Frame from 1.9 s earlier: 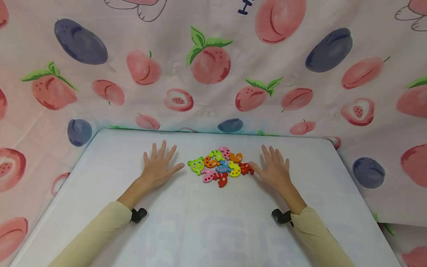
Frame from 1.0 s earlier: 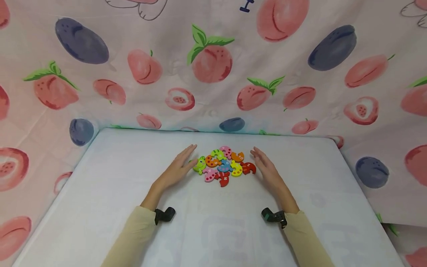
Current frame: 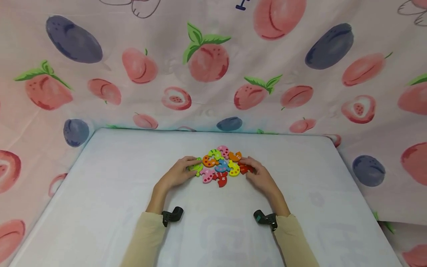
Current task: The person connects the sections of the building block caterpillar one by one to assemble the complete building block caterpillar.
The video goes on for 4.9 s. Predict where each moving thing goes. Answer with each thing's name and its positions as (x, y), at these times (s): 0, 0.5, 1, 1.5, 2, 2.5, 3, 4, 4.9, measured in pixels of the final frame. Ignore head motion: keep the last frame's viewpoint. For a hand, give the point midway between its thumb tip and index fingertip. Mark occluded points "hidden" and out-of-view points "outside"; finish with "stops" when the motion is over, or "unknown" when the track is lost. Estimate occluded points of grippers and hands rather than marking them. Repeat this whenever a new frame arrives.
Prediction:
green caterpillar head block: (196, 168) (193, 172) (192, 173) (192, 172) (193, 172) (192, 172) (191, 174) (185, 175) (168, 167)
red caterpillar body block: (246, 168) (245, 169) (248, 165) (247, 169) (245, 168) (244, 167) (242, 167) (210, 177) (183, 178)
left hand: (201, 166) (198, 170) (198, 171) (198, 171) (198, 170) (198, 171) (197, 173) (190, 175) (174, 166)
right hand: (244, 167) (244, 169) (246, 165) (242, 167) (242, 166) (242, 167) (240, 165) (207, 176) (180, 177)

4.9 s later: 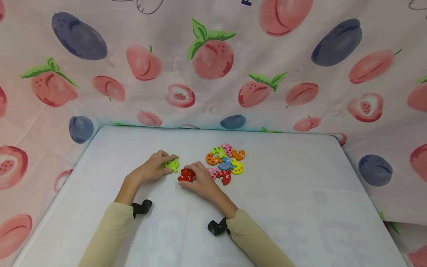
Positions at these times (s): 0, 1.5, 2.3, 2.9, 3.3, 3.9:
red caterpillar body block: (186, 176) (179, 170) stops
right hand: (183, 175) (177, 168) stops

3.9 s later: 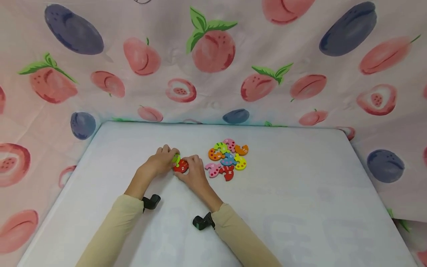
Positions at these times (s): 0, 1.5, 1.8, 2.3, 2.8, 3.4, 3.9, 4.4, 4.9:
pink dotted caterpillar body block: (213, 170) (213, 170) (213, 170) (213, 170) (216, 167) (238, 161) stops
red caterpillar block with white markings: (228, 173) (228, 173) (228, 173) (228, 173) (228, 173) (244, 175) stops
right hand: (180, 165) (180, 165) (180, 165) (181, 166) (192, 170) (216, 160) (213, 157) (210, 160) (209, 163)

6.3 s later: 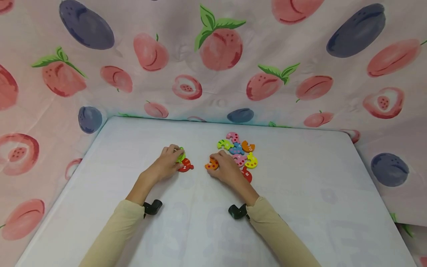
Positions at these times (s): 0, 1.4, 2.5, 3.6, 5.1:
orange dotted caterpillar body block: (211, 165) (194, 165) stops
right hand: (210, 164) (193, 164) (193, 164) (193, 165) (217, 161)

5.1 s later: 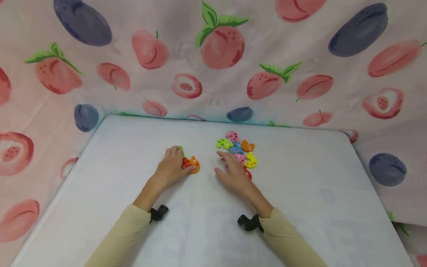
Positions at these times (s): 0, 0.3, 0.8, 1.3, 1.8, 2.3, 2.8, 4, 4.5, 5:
pink dotted caterpillar body block: (240, 159) (240, 159) (238, 160) (237, 161) (237, 162) (237, 162) (237, 163) (218, 154) (198, 156) (196, 156)
left hand: (189, 159) (187, 157) (190, 163) (192, 167) stops
right hand: (217, 160) (241, 160) (239, 163) (238, 165) (237, 163) (237, 163) (236, 164) (217, 156) (196, 156) unknown

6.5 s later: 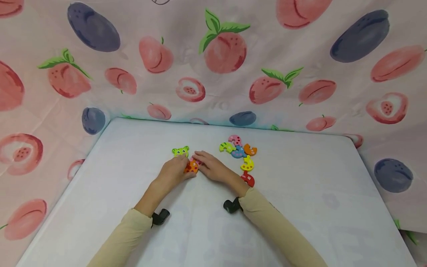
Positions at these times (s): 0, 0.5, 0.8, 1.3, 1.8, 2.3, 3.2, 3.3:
right hand: (196, 161) (202, 157) (204, 157) (208, 162) (213, 167) (220, 175) (230, 154) (228, 152)

